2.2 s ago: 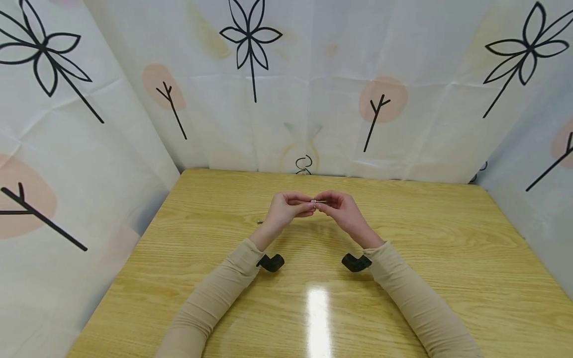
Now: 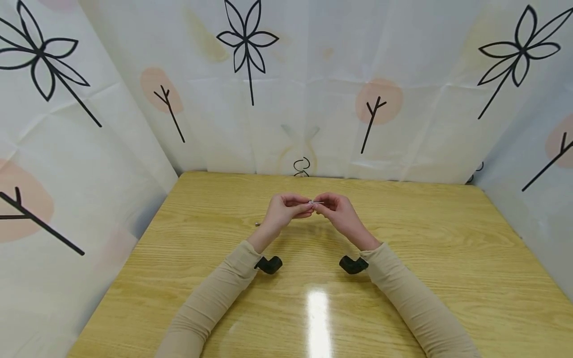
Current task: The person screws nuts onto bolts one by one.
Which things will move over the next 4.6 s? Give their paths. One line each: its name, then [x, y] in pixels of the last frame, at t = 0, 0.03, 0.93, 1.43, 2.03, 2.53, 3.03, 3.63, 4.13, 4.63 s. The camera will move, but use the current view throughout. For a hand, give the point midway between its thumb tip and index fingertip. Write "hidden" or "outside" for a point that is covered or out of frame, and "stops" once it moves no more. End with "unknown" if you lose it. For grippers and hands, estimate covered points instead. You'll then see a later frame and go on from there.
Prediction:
medium metal bolt with nut: [312, 203] [312, 203] [313, 204] [313, 204] [316, 204] [320, 208] [325, 218] stops
left hand: [310, 203] [309, 203] [311, 203] [311, 204] [311, 203] [315, 209] [319, 218] [317, 212] stops
right hand: [312, 204] [311, 204] [313, 204] [313, 205] [319, 202] [325, 210] [330, 217] stops

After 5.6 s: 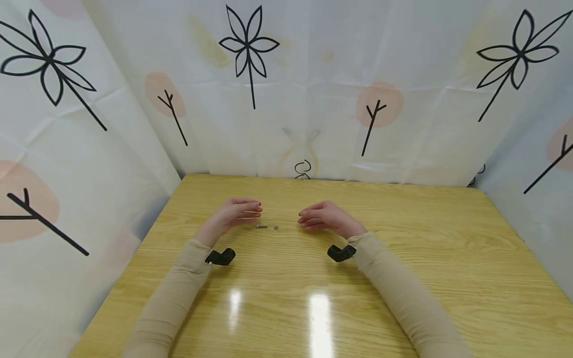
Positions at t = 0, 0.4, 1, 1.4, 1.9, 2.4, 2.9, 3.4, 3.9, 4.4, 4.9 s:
small metal bolt: [261, 227] [261, 227] [261, 227] [262, 227] [262, 225] [261, 224] [269, 213] [290, 207] [302, 206] [307, 207] [309, 206]
small metal nut: [276, 228] [276, 228] [276, 228] [276, 228] [276, 228] [275, 225] [278, 211] [294, 204] [306, 204] [309, 206] [313, 205]
left hand: [256, 205] [250, 212] [253, 220] [256, 224] [258, 224] [258, 224] [264, 215] [283, 209] [296, 207] [301, 207] [303, 205]
right hand: [299, 216] [287, 220] [276, 225] [274, 228] [272, 229] [273, 228] [280, 214] [295, 203] [306, 203] [310, 205] [314, 202]

